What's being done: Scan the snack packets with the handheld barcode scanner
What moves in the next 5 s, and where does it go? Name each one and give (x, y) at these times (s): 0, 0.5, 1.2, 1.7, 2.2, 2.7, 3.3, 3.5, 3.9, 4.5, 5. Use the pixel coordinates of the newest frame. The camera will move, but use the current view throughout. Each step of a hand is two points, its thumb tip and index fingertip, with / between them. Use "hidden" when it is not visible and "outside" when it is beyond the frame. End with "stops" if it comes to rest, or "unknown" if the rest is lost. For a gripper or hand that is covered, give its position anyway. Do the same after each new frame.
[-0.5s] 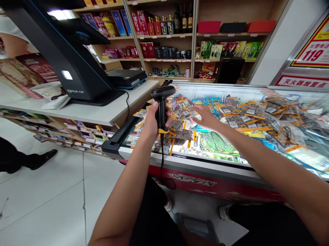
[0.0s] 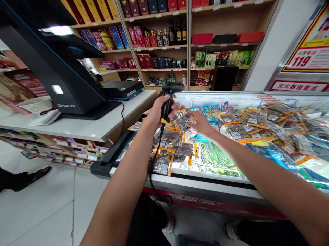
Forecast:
black handheld barcode scanner: (169, 98) (187, 116) (180, 108) (176, 107) (185, 116) (188, 118) (168, 101) (170, 104) (174, 106) (186, 118) (161, 99)
orange-edged snack packet: (184, 121) (218, 109) (230, 116) (230, 116) hidden hidden hidden hidden hidden hidden hidden
orange-edged snack packet: hidden hidden (193, 120) (186, 122) (214, 108) (217, 104) (231, 112) hidden hidden hidden hidden
orange-edged snack packet: hidden hidden hidden hidden hidden hidden (184, 115) (182, 115) (196, 111) (217, 104) (226, 114)
left hand: (170, 94)/(174, 100) (186, 118)/(182, 129) (176, 108)/(186, 112) (172, 103)/(184, 107) (185, 116)/(186, 123) (188, 119)/(189, 124) (167, 97)/(174, 102) (170, 100)/(174, 107) (174, 103)/(177, 111) (185, 120)/(184, 126) (157, 93)/(168, 99)
right hand: (186, 123)/(185, 116) (220, 109)/(219, 103) (235, 108)/(241, 95) (187, 126)/(188, 121) (213, 107)/(214, 98) (218, 103)/(221, 92) (197, 109)/(199, 106) (181, 116)/(185, 114) (196, 114)/(198, 113) (214, 105)/(218, 106) (228, 109)/(233, 101)

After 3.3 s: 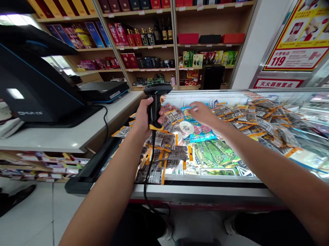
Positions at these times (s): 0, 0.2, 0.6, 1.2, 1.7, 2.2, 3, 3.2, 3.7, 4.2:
black handheld barcode scanner: (155, 103) (158, 106) (163, 108) (177, 120) (146, 100) (138, 100) (160, 114) (161, 113) (153, 106) (155, 108)
orange-edged snack packet: (174, 117) (172, 116) (187, 112) (208, 103) (218, 113) (213, 117) hidden hidden hidden hidden
orange-edged snack packet: hidden hidden hidden hidden (166, 142) (167, 137) (191, 114) (191, 114) (220, 113) (214, 116)
orange-edged snack packet: hidden hidden hidden hidden (178, 153) (178, 153) (178, 153) (178, 153) (178, 153) (179, 144)
left hand: (154, 98)/(163, 103) (157, 101)/(163, 109) (163, 104)/(166, 113) (175, 123)/(175, 129) (141, 93)/(155, 100) (133, 91)/(148, 102) (160, 118)/(161, 124) (160, 117)/(161, 121) (153, 105)/(154, 115) (156, 107)/(160, 115)
right hand: (188, 109)/(190, 106) (172, 118)/(175, 115) (187, 115)/(189, 114) (205, 104)/(209, 106) (219, 108)/(223, 100) (166, 144)/(167, 124) (187, 120)/(190, 99) (189, 119)/(192, 98) (227, 103)/(230, 100) (182, 157)/(178, 142)

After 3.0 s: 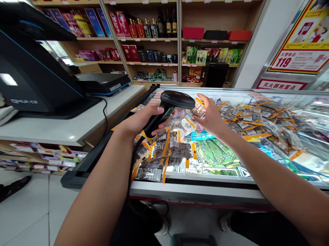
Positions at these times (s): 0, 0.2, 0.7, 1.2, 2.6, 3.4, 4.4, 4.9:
black handheld barcode scanner: (166, 108) (167, 107) (159, 99) (160, 101) (174, 109) (161, 99) (177, 118) (169, 105)
orange-edged snack packet: (198, 110) (198, 110) (226, 112) (224, 113) hidden hidden hidden hidden
orange-edged snack packet: (181, 150) (181, 150) (181, 150) (182, 141) (203, 107) (204, 125) hidden hidden
orange-edged snack packet: hidden hidden hidden hidden (175, 136) (165, 136) (208, 109) (211, 115)
left hand: (165, 112)/(166, 119) (165, 111)/(166, 115) (158, 98)/(159, 109) (162, 101)/(165, 109) (174, 109)/(173, 117) (162, 94)/(168, 103) (176, 123)/(176, 127) (170, 107)/(171, 111)
right hand: (191, 117)/(196, 95) (194, 116)/(198, 94) (234, 102)/(237, 98) (185, 154)/(181, 139) (208, 101)/(210, 99) (172, 142)/(176, 134) (215, 102)/(211, 98) (206, 110)/(208, 100)

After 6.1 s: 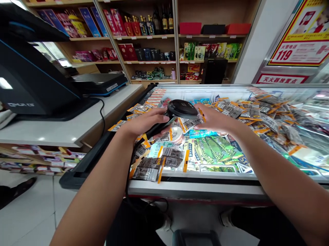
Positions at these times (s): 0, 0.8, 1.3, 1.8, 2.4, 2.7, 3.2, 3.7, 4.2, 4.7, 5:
black handheld barcode scanner: (171, 115) (162, 104) (163, 105) (169, 111) (168, 109) (157, 99) (156, 99) (161, 102) (166, 108) (154, 95) (151, 95)
orange-edged snack packet: (190, 122) (209, 110) (203, 110) hidden hidden hidden hidden hidden hidden hidden hidden
orange-edged snack packet: (174, 158) (174, 158) (176, 154) (192, 117) (201, 116) (199, 121) (199, 121) hidden hidden hidden hidden
orange-edged snack packet: hidden (161, 135) (161, 135) (161, 135) (161, 135) (161, 135) (161, 132) (179, 116) (185, 111) (205, 100) (224, 94)
left hand: (169, 121)/(169, 125) (162, 107)/(162, 110) (165, 107)/(163, 113) (168, 116)/(167, 123) (167, 114)/(167, 117) (158, 99)/(159, 105) (157, 96)/(161, 104) (163, 103)/(164, 109) (166, 110)/(166, 115) (152, 94)/(163, 99) (149, 89)/(161, 97)
right hand: (197, 128)/(192, 110) (204, 112)/(215, 102) (185, 164)/(180, 150) (197, 113)/(198, 115) (204, 109)/(204, 107) (191, 115)/(190, 110) (163, 137)/(168, 126) (186, 113)/(187, 116) (192, 107)/(191, 108) (212, 94)/(212, 96) (234, 87)/(231, 88)

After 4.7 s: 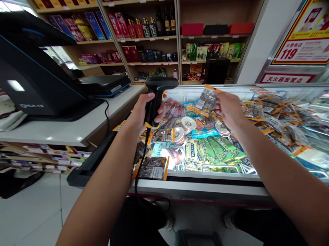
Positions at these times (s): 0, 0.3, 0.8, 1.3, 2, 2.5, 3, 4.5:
black handheld barcode scanner: (156, 96) (154, 96) (153, 96) (159, 99) (172, 117) (154, 97) (150, 95) (128, 85)
orange-edged snack packet: (207, 100) (226, 94) (231, 114) hidden hidden hidden hidden hidden
orange-edged snack packet: (163, 135) (163, 135) (163, 136) (182, 125) (210, 109) (225, 107) (220, 105) hidden
left hand: (155, 95)/(165, 99) (152, 90)/(163, 98) (150, 88)/(162, 97) (158, 100)/(163, 108) (169, 123)/(167, 128) (153, 97)/(163, 101) (150, 94)/(156, 100) (122, 80)/(141, 87)
right hand: (214, 94)/(214, 96) (236, 87)/(233, 88) (176, 130)/(176, 121) (188, 132)/(187, 116) (216, 116)/(214, 101) (216, 105)/(230, 93) (159, 179)/(161, 158) (183, 116)/(182, 112)

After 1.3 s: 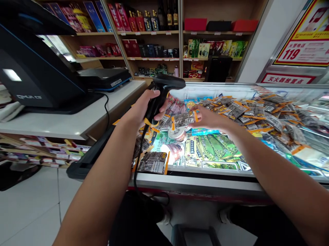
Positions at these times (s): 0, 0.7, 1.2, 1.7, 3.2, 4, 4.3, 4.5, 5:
black handheld barcode scanner: (161, 92) (174, 111) (157, 90) (153, 88) (130, 77) (161, 108) (165, 111) (165, 105) (136, 81)
orange-edged snack packet: (184, 120) (212, 105) (227, 104) (223, 101) hidden hidden hidden hidden hidden
orange-edged snack packet: hidden hidden (162, 121) (162, 121) (162, 121) (195, 99) (198, 101) (202, 98) hidden
left hand: (160, 93)/(166, 102) (171, 117)/(168, 122) (156, 90)/(165, 95) (152, 87)/(158, 93) (125, 70)/(144, 79) (161, 114)/(161, 117) (162, 116)/(160, 113) (164, 112)/(165, 113) (132, 77)/(144, 83)
right hand: (189, 127)/(188, 112) (217, 113)/(216, 98) (217, 102)/(232, 90) (159, 173)/(161, 153) (184, 111)/(183, 108) (194, 100)/(201, 98) (199, 101)/(205, 99) (203, 96)/(211, 93) (250, 91)/(255, 86)

